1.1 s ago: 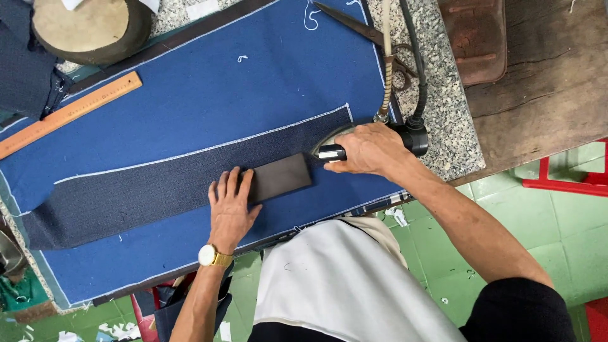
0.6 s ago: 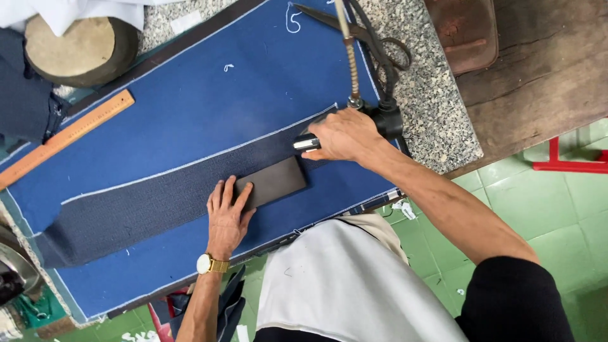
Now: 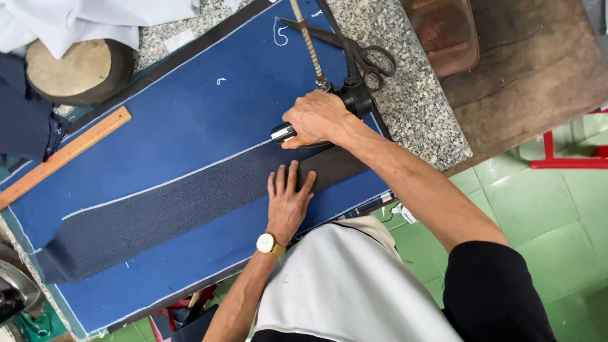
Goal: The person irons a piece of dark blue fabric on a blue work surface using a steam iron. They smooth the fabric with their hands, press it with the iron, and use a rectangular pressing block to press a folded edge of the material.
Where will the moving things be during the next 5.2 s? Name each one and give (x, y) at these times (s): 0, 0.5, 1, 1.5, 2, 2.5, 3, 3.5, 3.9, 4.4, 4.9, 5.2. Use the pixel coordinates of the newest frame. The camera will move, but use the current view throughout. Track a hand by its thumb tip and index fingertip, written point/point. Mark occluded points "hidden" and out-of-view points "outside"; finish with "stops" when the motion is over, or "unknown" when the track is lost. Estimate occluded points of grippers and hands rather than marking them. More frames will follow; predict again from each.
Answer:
steam iron with black handle and hoses: (323, 116) (310, 122) (202, 181) (100, 210) (108, 211) (204, 185) (306, 120) (248, 149) (161, 216) (158, 231) (192, 223) (209, 220)
dark rectangular pressing block: (326, 169) (324, 169) (324, 169) (324, 169) (324, 169) (324, 169) (324, 169) (324, 169) (324, 169) (324, 169) (327, 166) (347, 210)
left hand: (312, 192)/(314, 172) (192, 228)/(169, 222) (120, 244)/(94, 244) (124, 243)/(100, 244) (123, 245)/(95, 246) (115, 245)/(94, 245) (136, 241)/(118, 237) (140, 238)/(119, 236) (106, 252)/(110, 240) (215, 277)/(212, 270) (335, 188)/(315, 149) (345, 229)/(332, 195)
right hand: (284, 144)/(297, 129) (276, 151)/(295, 134) (174, 216)/(191, 195) (72, 245)/(92, 223) (72, 245)/(98, 222) (182, 217)/(194, 203) (273, 140)/(288, 131) (223, 180)/(246, 162) (135, 264)/(153, 241) (119, 277)/(147, 251) (153, 261)/(175, 239) (172, 254)/(197, 238)

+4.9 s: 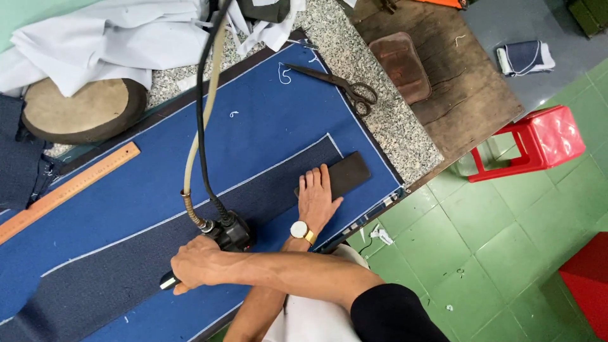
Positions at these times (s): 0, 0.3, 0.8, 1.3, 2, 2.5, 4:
steam iron with black handle and hoses: (209, 251) (231, 242) (310, 186) (344, 167) (264, 211) (179, 240) (264, 196)
dark rectangular pressing block: (334, 179) (359, 214) (215, 267) (260, 214) (140, 289) stops
left hand: (342, 199)/(323, 165) (360, 231)/(343, 204) (218, 293)/(192, 262) (264, 234)/(253, 201) (142, 308)/(128, 275) (137, 308)/(125, 280) (144, 306)/(123, 279)
right hand: (173, 295)/(190, 271) (197, 282)/(218, 263) (272, 211)/(291, 199) (309, 162)/(333, 165) (225, 229)/(244, 214) (131, 263)/(156, 238) (232, 214)/(248, 199)

